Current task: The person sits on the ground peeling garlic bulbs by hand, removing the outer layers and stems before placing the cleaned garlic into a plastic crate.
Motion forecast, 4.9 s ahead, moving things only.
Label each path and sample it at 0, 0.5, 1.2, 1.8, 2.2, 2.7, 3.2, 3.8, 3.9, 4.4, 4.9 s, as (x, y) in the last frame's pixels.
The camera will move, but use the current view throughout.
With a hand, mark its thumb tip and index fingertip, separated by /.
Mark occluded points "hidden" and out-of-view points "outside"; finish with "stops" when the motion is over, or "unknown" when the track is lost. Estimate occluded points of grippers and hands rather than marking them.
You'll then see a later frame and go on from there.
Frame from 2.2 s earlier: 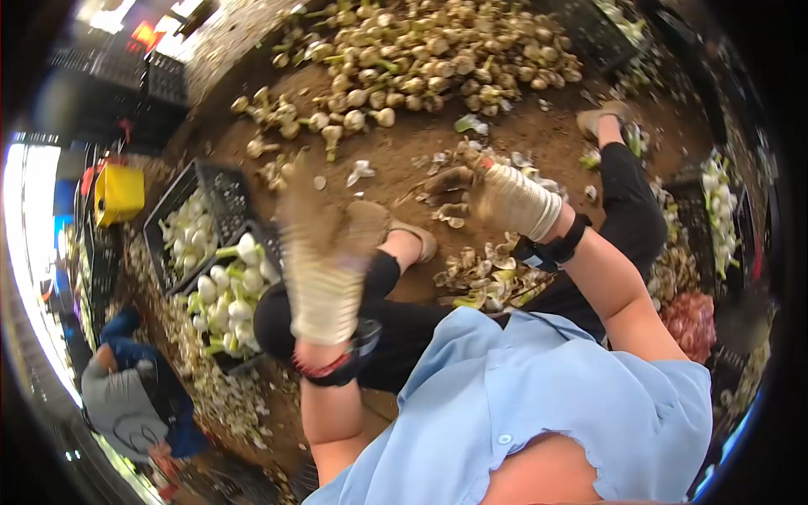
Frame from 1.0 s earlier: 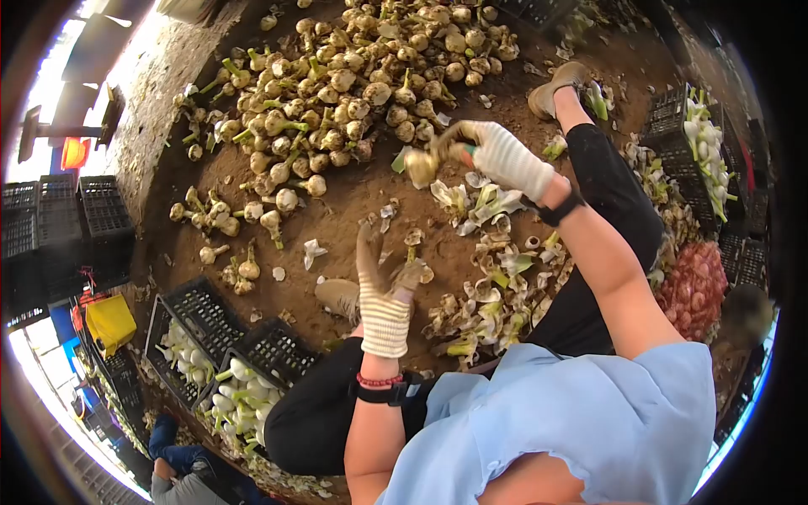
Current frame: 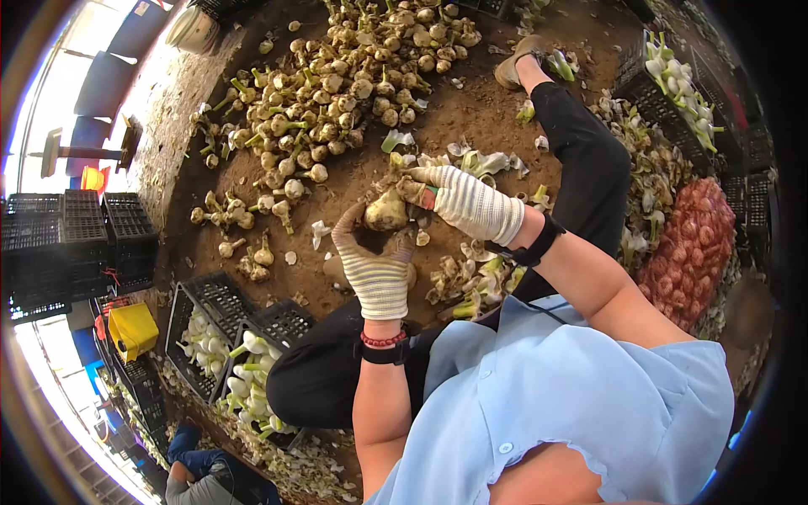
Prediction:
small knife with green handle: (425, 192) (431, 195) (440, 195) (454, 186) (415, 219) (440, 206) (429, 209) (429, 205) (417, 216) (421, 219) (446, 186)
white garlic bulb with thin stem: (385, 211) (394, 211) (398, 208) (389, 210) (389, 206) (403, 194) (396, 198) (383, 201) (383, 197) (388, 197) (391, 200)
left hand: (408, 232)/(361, 204) (416, 233)/(369, 202) (366, 203)/(371, 196) (370, 223)/(366, 216) (402, 238)/(404, 219) (394, 236)/(392, 222) (390, 231)/(376, 223) (382, 238)/(370, 222) (394, 236)/(385, 222) (395, 234)/(391, 220) (378, 219)/(356, 216)
right hand: (413, 199)/(398, 180) (418, 197)/(410, 185) (426, 203)/(413, 192) (452, 178)/(453, 161) (413, 206)/(415, 194) (442, 198)/(431, 177) (420, 205)/(418, 182) (416, 196)/(407, 175) (409, 203)/(410, 185) (418, 208)/(414, 186) (446, 176)/(410, 159)

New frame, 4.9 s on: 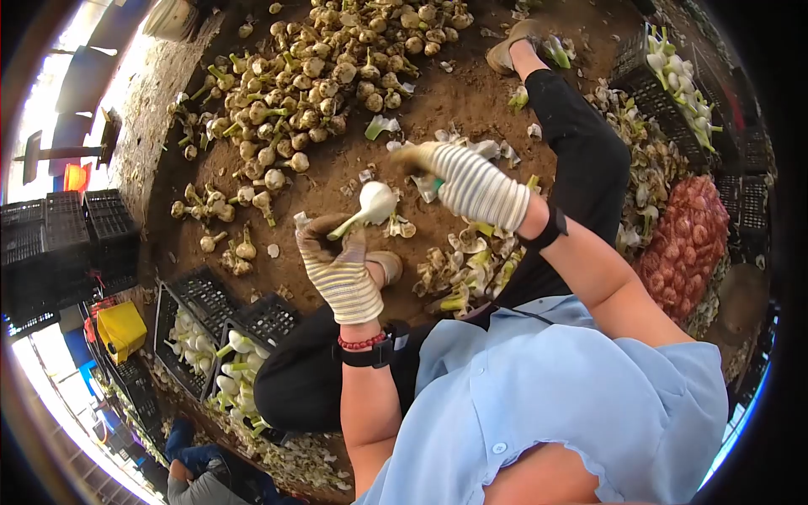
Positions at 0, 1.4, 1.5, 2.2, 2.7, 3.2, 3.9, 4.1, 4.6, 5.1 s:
small knife with green handle: (436, 186) (393, 190) (395, 194) (412, 234) (471, 105) (452, 128) (403, 192) (406, 203) (415, 201) (403, 220)
white garlic bulb with thin stem: (375, 202) (363, 239) (368, 245) (383, 259) (333, 256) (366, 233) (373, 263) (375, 271) (386, 279) (374, 256)
small white garlic bulb: hidden (368, 205) (372, 208) (366, 192) (418, 140) (426, 131) (354, 223) (361, 234) (378, 231) (373, 213)
left hand: (361, 224)/(337, 221) (383, 229)/(344, 203) (381, 234)/(345, 207) (351, 217)/(349, 199) (315, 229)/(306, 222) (354, 198)/(342, 190) (369, 232)/(336, 212) (353, 241)/(351, 218) (373, 244)/(360, 215) (357, 217)/(351, 211)
right hand: (435, 174)/(396, 156) (370, 187)/(357, 185) (366, 190)/(363, 187) (394, 242)/(379, 228) (460, 94)/(462, 92) (433, 137)/(433, 127) (378, 194)/(362, 190) (374, 210)/(371, 200) (402, 209)/(389, 197) (388, 223)/(388, 207)

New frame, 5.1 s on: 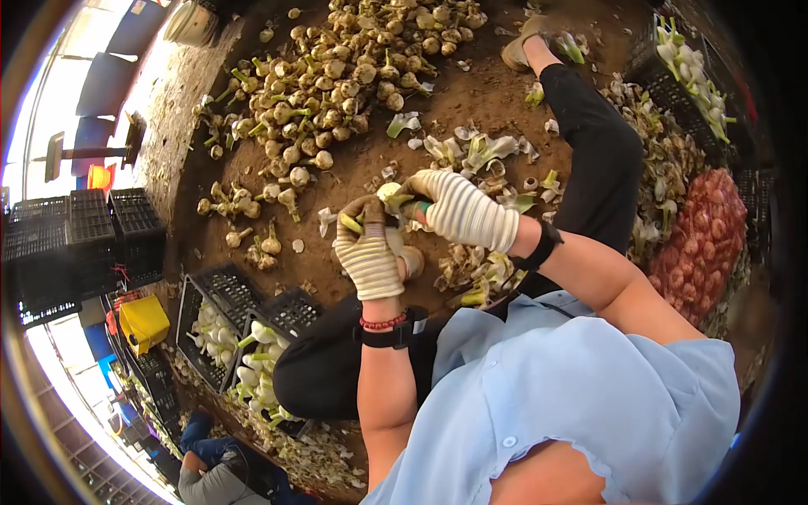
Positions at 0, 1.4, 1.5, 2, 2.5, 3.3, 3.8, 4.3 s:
small knife with green handle: (420, 207) (366, 257) (366, 262) (416, 192) (394, 179) (362, 163) (387, 173) (407, 189)
white garlic bulb with thin stem: (393, 241) (362, 282) (355, 288) hidden hidden hidden hidden hidden
small white garlic bulb: (390, 197) (308, 268) (301, 291) hidden hidden hidden hidden hidden
white garlic bulb with long green stem: hidden hidden hidden hidden hidden (333, 159) (357, 205) (367, 211)
left hand: (376, 203)/(371, 199) (311, 255)/(346, 238) (304, 259)/(330, 243) (192, 337)/(204, 320) (335, 233)/(324, 224) (321, 191)/(326, 178) (369, 224)/(339, 199) (385, 225)/(360, 206)
right hand: (406, 209)/(406, 195) (349, 256)/(315, 231) (350, 260)/(319, 238) (397, 192)/(389, 186) (439, 150)/(437, 144) (337, 168)/(337, 147) (367, 175)/(352, 168) (392, 197)/(380, 183)

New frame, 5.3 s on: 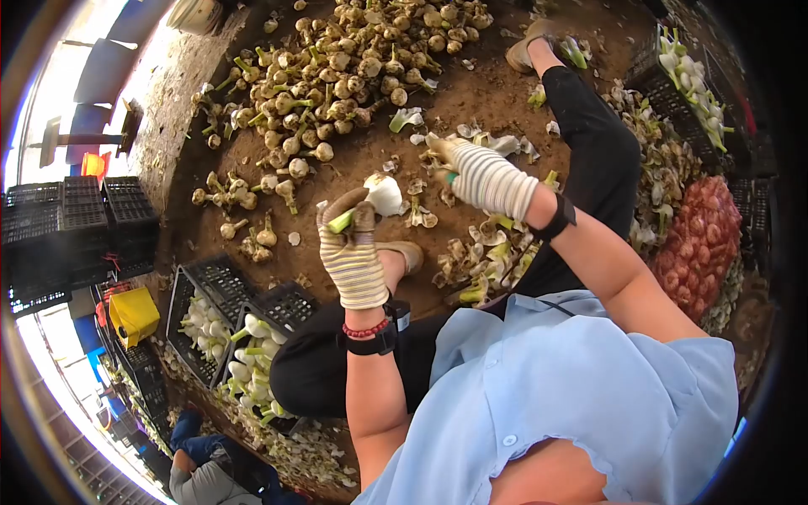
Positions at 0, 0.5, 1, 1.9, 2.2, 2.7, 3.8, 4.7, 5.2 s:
small knife with green handle: (448, 177) (411, 199) (418, 179) (403, 154) (408, 143) (419, 124) (430, 172) (436, 180) (442, 180)
white garlic bulb with long green stem: (383, 196) (377, 189) (386, 184) (373, 221) (374, 209) (384, 207) (387, 229) (393, 231) (374, 239)
white garlic bulb with short stem: hidden hidden hidden (394, 81) (387, 78) (376, 117) (388, 194) (400, 170) (392, 190)
left hand: (365, 206)/(358, 196) (391, 216)/(386, 206) (391, 209)/(383, 197) (363, 201)/(362, 196) (361, 190)/(359, 186) (375, 178)/(359, 167) (411, 221)/(370, 188) (392, 187)/(383, 181) (383, 205)/(369, 197)
right hand: (436, 177)/(437, 156) (408, 187)/(410, 175) (402, 177)/(412, 167) (397, 155)/(387, 150) (396, 98)/(399, 88) (400, 117)/(388, 117) (409, 177)/(393, 169) (423, 186)/(414, 172) (437, 175)/(424, 148)

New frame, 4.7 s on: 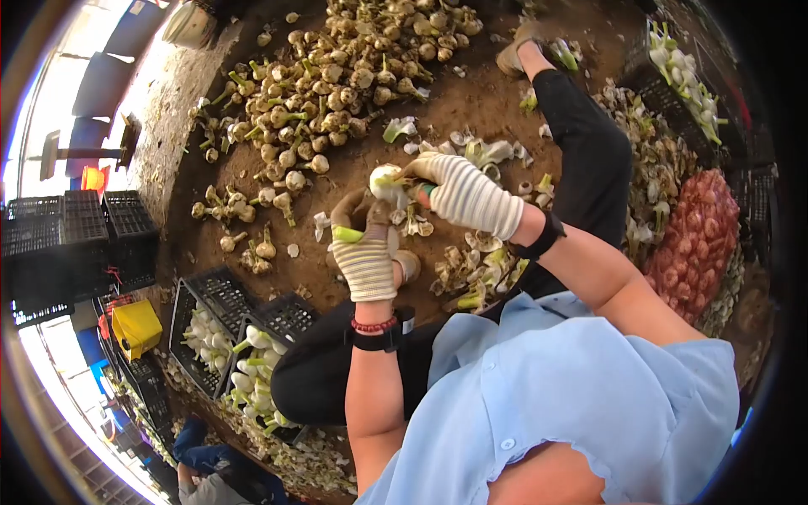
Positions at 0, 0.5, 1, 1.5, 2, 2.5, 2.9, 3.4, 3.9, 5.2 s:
small knife with green handle: (425, 191) (432, 190) (428, 183) (453, 166) (416, 207) (408, 199) (401, 193) (393, 185) (398, 186) (460, 170)
white garlic bulb with long green stem: (385, 241) (367, 250) (360, 264) (357, 279) (234, 336) hidden hidden hidden hidden hidden
white garlic bulb with short stem: (388, 183) (380, 203) (371, 210) (387, 221) (197, 326) hidden hidden hidden hidden hidden
purple garlic bulb: hidden hidden hidden hidden hidden hidden (351, 125) (338, 196) (366, 212) (362, 215)
left hand: (383, 199)/(374, 193) (374, 216)/(361, 209) (377, 239)/(365, 219) (381, 241)/(368, 228) (201, 332)/(205, 316) (322, 217)/(330, 207) (336, 206)/(340, 204) (350, 201)/(329, 187) (392, 230)/(343, 201) (335, 222)/(333, 214)
right hand: (413, 197)/(404, 183) (426, 185)/(413, 158) (419, 177)/(417, 164) (454, 168)/(457, 153) (401, 207)/(380, 196) (405, 158)/(406, 150) (352, 136)/(363, 125) (366, 187)/(353, 164) (372, 189)/(363, 176) (449, 172)/(446, 160)

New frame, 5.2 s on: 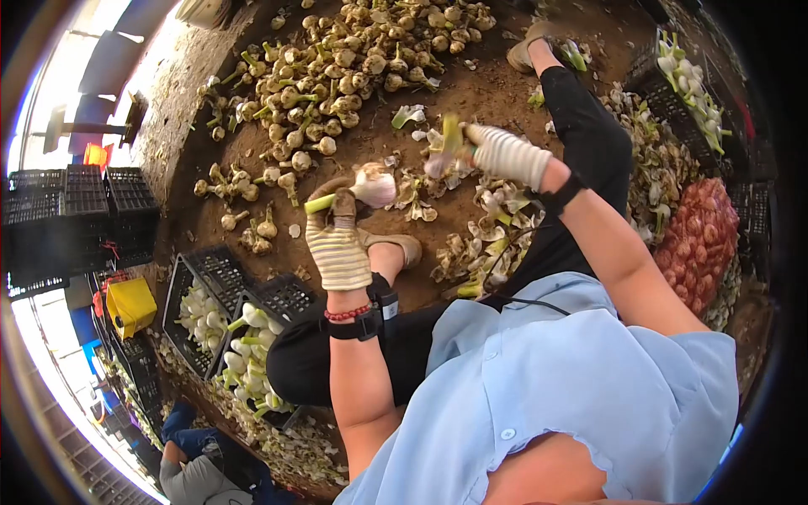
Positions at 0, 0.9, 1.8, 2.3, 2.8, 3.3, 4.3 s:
small knife with green handle: (470, 153) (447, 152) (431, 150) (420, 148) (417, 163) (423, 153) (481, 120)
purple garlic bulb: (374, 186) (376, 177) (363, 191) (375, 215) (381, 221) (389, 213) (384, 234)
garlic bulb with thick green stem: hidden hidden (390, 79) (365, 174) (384, 187) (387, 178) (398, 188)
left hand: (346, 190)/(344, 184) (356, 211)/(339, 205) (349, 169)/(353, 166) (379, 181)/(355, 162) (411, 208)/(367, 174) (402, 198)/(360, 164) (385, 201)/(376, 190)
right hand: (458, 153)/(456, 142) (445, 145)/(429, 125) (385, 79)/(401, 79) (391, 148)/(385, 136) (396, 164)/(392, 154) (406, 156)/(403, 159) (474, 123)/(473, 123)

